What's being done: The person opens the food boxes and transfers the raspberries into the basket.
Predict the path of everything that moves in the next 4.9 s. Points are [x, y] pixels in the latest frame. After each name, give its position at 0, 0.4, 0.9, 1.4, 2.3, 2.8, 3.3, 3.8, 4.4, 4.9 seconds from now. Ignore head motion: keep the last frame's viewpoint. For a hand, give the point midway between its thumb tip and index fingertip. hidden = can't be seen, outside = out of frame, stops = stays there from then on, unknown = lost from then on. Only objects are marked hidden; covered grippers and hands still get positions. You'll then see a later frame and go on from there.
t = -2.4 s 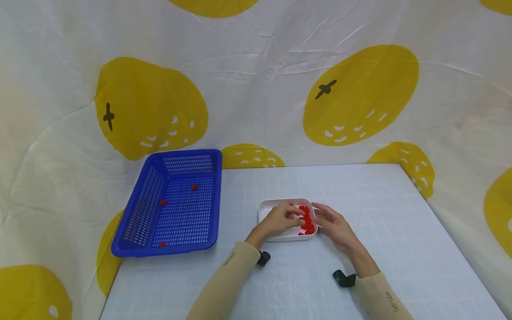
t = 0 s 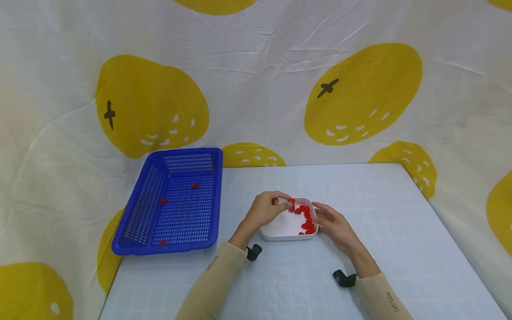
red raspberry: [292, 201] [279, 193] [257, 185] [226, 178] [192, 178] [185, 211] stops
left hand: [291, 204] [278, 195] [255, 187] [224, 181] [188, 179] [193, 174] [248, 179] [291, 199] [304, 219] [305, 228]

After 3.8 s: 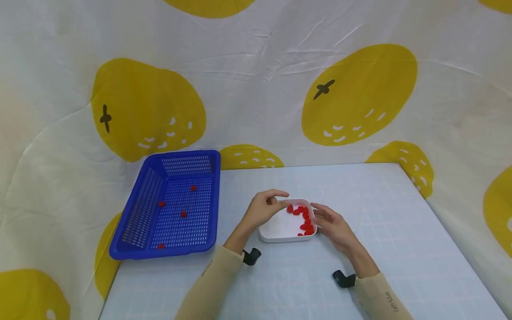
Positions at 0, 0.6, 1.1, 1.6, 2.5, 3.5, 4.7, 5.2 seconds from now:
red raspberry: [303, 227] [303, 227] [304, 226] [304, 227] [296, 205] [257, 186] [193, 180] [180, 183]
left hand: [288, 200] [302, 220] [304, 229] [303, 228] [295, 207] [255, 188] [189, 183] [175, 186]

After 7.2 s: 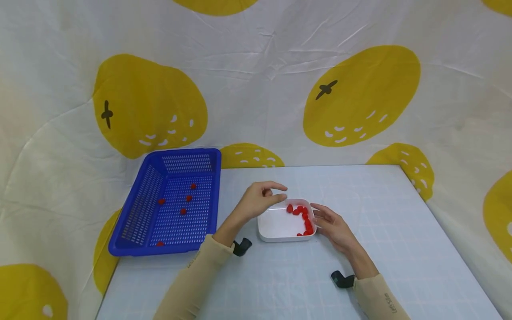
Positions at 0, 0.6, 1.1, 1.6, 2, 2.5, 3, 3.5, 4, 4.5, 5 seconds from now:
red raspberry: [310, 230] [310, 230] [310, 230] [310, 230] [310, 229] [309, 229] [304, 217] [297, 204] [291, 188] [277, 177] [222, 170]
left hand: [286, 194] [307, 216] [309, 229] [310, 232] [311, 232] [310, 230] [303, 220] [296, 205] [291, 189] [276, 177] [221, 171]

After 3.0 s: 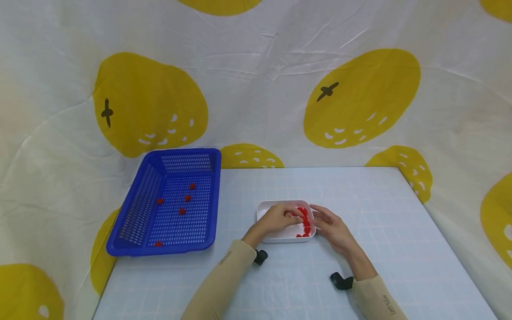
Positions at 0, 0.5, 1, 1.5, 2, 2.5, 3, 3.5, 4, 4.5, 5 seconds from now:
red raspberry: [304, 219] [297, 205] [292, 189] [278, 178] [224, 171] [183, 179] [205, 191] stops
left hand: [303, 221] [296, 206] [291, 190] [276, 178] [221, 171] [179, 178] [178, 180] [226, 178] [285, 200] [301, 218] [302, 235]

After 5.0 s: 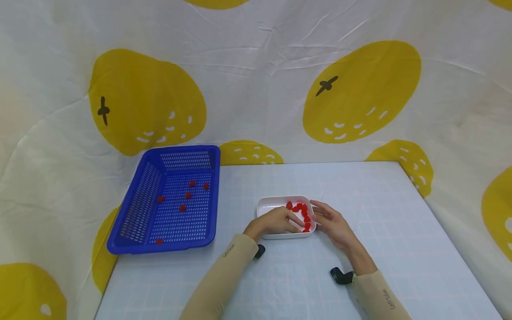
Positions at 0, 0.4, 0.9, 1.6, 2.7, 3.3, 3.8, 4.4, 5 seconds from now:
red raspberry: [299, 231] [299, 230] [297, 231] [298, 212] [270, 182] [225, 176] [183, 176] [195, 187] [195, 187]
left hand: [302, 232] [299, 234] [297, 234] [298, 214] [268, 181] [224, 174] [181, 175] [175, 174] [207, 173]

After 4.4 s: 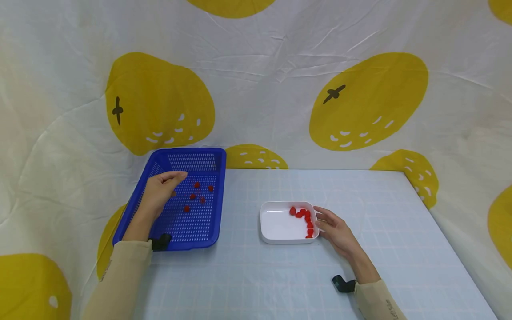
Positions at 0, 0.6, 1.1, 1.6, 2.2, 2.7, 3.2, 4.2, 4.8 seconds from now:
red raspberry: [310, 231] [310, 231] [310, 231] [310, 231] [310, 231] [310, 231] [310, 231] [306, 218] [293, 203]
left hand: [182, 174] [214, 175] [271, 182] [303, 204] [307, 222] [311, 230] [311, 234] [304, 218] [290, 204]

